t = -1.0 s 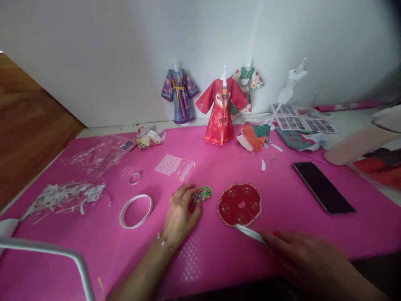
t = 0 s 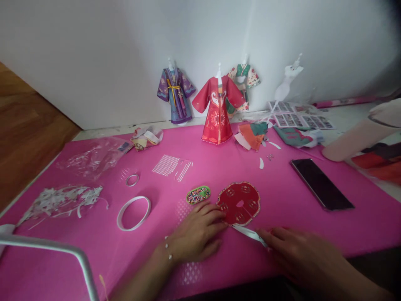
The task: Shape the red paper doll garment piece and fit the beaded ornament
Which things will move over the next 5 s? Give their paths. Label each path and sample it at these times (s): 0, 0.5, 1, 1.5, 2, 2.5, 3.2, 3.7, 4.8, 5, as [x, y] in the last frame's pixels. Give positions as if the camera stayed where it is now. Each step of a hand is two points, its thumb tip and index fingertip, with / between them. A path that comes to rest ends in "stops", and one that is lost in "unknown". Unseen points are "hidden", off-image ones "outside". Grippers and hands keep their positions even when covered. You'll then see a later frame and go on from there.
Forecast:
green oval tray of colorful beads: [198, 195] [198, 195] [198, 195] [198, 195] [198, 198] [200, 196] [204, 189] [205, 188] [204, 193] [204, 193]
red-handled scissors: [262, 239] [261, 239] [261, 239] [260, 204] [235, 174] [237, 180] [237, 178] [236, 182] [235, 193] [235, 192]
left hand: [221, 241]/[232, 229] [221, 242]/[232, 228] [221, 241]/[232, 229] [221, 240]/[232, 232] [193, 200]/[197, 189] [199, 205]/[198, 188] [203, 199]/[201, 181] [205, 197]/[202, 174] [201, 201]/[200, 181] [201, 201]/[200, 181]
right hand: [278, 245]/[258, 236] [279, 244]/[259, 236] [282, 244]/[260, 239] [273, 216]/[260, 201] [240, 176]/[232, 166] [240, 182]/[233, 172] [239, 184]/[235, 171] [240, 185]/[232, 175] [244, 198]/[229, 188] [243, 199]/[230, 187]

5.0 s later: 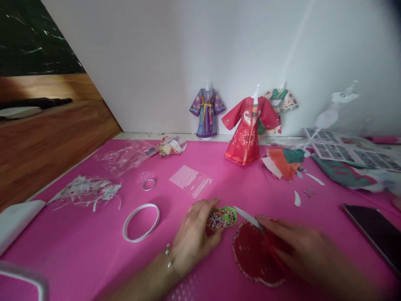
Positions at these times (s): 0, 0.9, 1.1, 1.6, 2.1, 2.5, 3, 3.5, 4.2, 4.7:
green oval tray of colorful beads: [221, 218] [224, 220] [224, 219] [225, 220] [223, 221] [226, 225] [227, 226] [227, 226] [221, 217] [215, 211]
red-handled scissors: [261, 228] [261, 232] [262, 230] [263, 233] [261, 237] [259, 238] [260, 238] [260, 239] [263, 233] [264, 226]
left hand: [217, 227]/[221, 201] [220, 228]/[224, 205] [219, 228]/[224, 204] [219, 228]/[225, 206] [221, 229]/[225, 205] [224, 232]/[229, 210] [224, 234]/[230, 211] [224, 234]/[230, 210] [218, 224]/[223, 203] [212, 221]/[217, 204]
right hand: [273, 240]/[254, 219] [272, 240]/[254, 223] [274, 238]/[255, 221] [273, 239]/[255, 222] [274, 243]/[253, 229] [274, 243]/[253, 229] [275, 245]/[253, 231] [276, 243]/[252, 231] [276, 240]/[256, 224] [276, 236]/[257, 217]

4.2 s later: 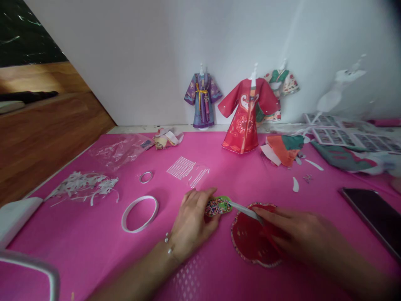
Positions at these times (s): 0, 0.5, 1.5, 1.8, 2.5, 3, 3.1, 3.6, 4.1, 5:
green oval tray of colorful beads: [218, 206] [212, 200] [216, 196] [219, 198] [211, 196] stops
red-handled scissors: [260, 219] [261, 213] [264, 208] [264, 208] [261, 210] [262, 207] [262, 208] [259, 238] [258, 242] [258, 242]
red scalloped paper garment piece: [257, 236] [257, 236] [250, 224] [248, 221] [248, 221] [249, 222] [249, 222] [245, 220] stops
left hand: [216, 213]/[220, 192] [210, 209]/[215, 193] [222, 225]/[235, 222] [215, 216]/[231, 211] [208, 203]/[211, 191] [212, 235]/[227, 239] [212, 234]/[228, 239] [209, 226]/[223, 232] stops
right hand: [273, 225]/[253, 210] [273, 221]/[255, 204] [272, 216]/[255, 200] [269, 216]/[254, 200] [269, 217]/[252, 200] [270, 217]/[255, 200] [270, 217]/[254, 200] [274, 243]/[250, 235] [277, 248]/[250, 237] [276, 247]/[250, 237]

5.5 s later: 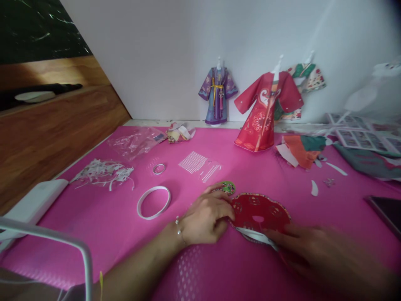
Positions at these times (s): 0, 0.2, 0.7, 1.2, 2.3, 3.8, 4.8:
green oval tray of colorful beads: [225, 187] [225, 187] [225, 187] [225, 187] [225, 187] [243, 207] [257, 224]
red-handled scissors: [271, 241] [271, 241] [271, 240] [274, 211] [277, 201] [282, 201] [271, 217]
left hand: [223, 221]/[237, 227] [224, 220]/[237, 227] [224, 220]/[236, 227] [221, 220]/[236, 225] [225, 228]/[243, 232] [230, 217]/[237, 195] [242, 236]/[248, 209]
right hand: [292, 246]/[263, 236] [291, 247]/[262, 235] [290, 247]/[262, 236] [283, 222]/[267, 201] [280, 212]/[271, 191] [281, 210]/[280, 197] [272, 237]/[269, 213]

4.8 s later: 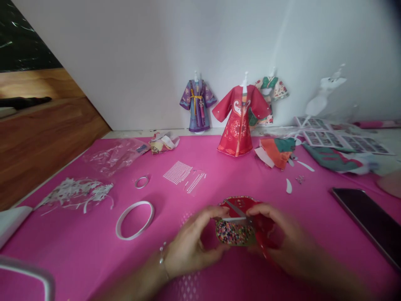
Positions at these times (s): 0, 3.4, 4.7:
red-handled scissors: [251, 222] hidden [266, 212]
left hand: [225, 245]/[228, 217] [215, 226]/[220, 217] [226, 245]/[221, 219]

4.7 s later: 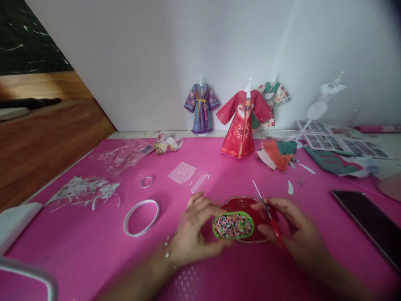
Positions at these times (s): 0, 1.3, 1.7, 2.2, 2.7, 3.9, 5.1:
green oval tray of colorful beads: [233, 226] [237, 236] [237, 236] [236, 237] [235, 233] [239, 232] [218, 208]
red-handled scissors: [269, 211] [266, 216] [268, 216] [271, 214] [269, 213] [259, 222] [261, 218]
left hand: [231, 241]/[226, 217] [235, 250]/[231, 223] [236, 255]/[232, 225] [233, 253]/[232, 224] [231, 248]/[230, 222] [238, 254]/[234, 225] [215, 216]/[219, 204]
right hand: [260, 223]/[262, 205] [257, 231]/[253, 211] [258, 227]/[255, 208] [262, 228]/[257, 208] [260, 228]/[257, 208] [253, 238]/[253, 215] [272, 227]/[258, 215]

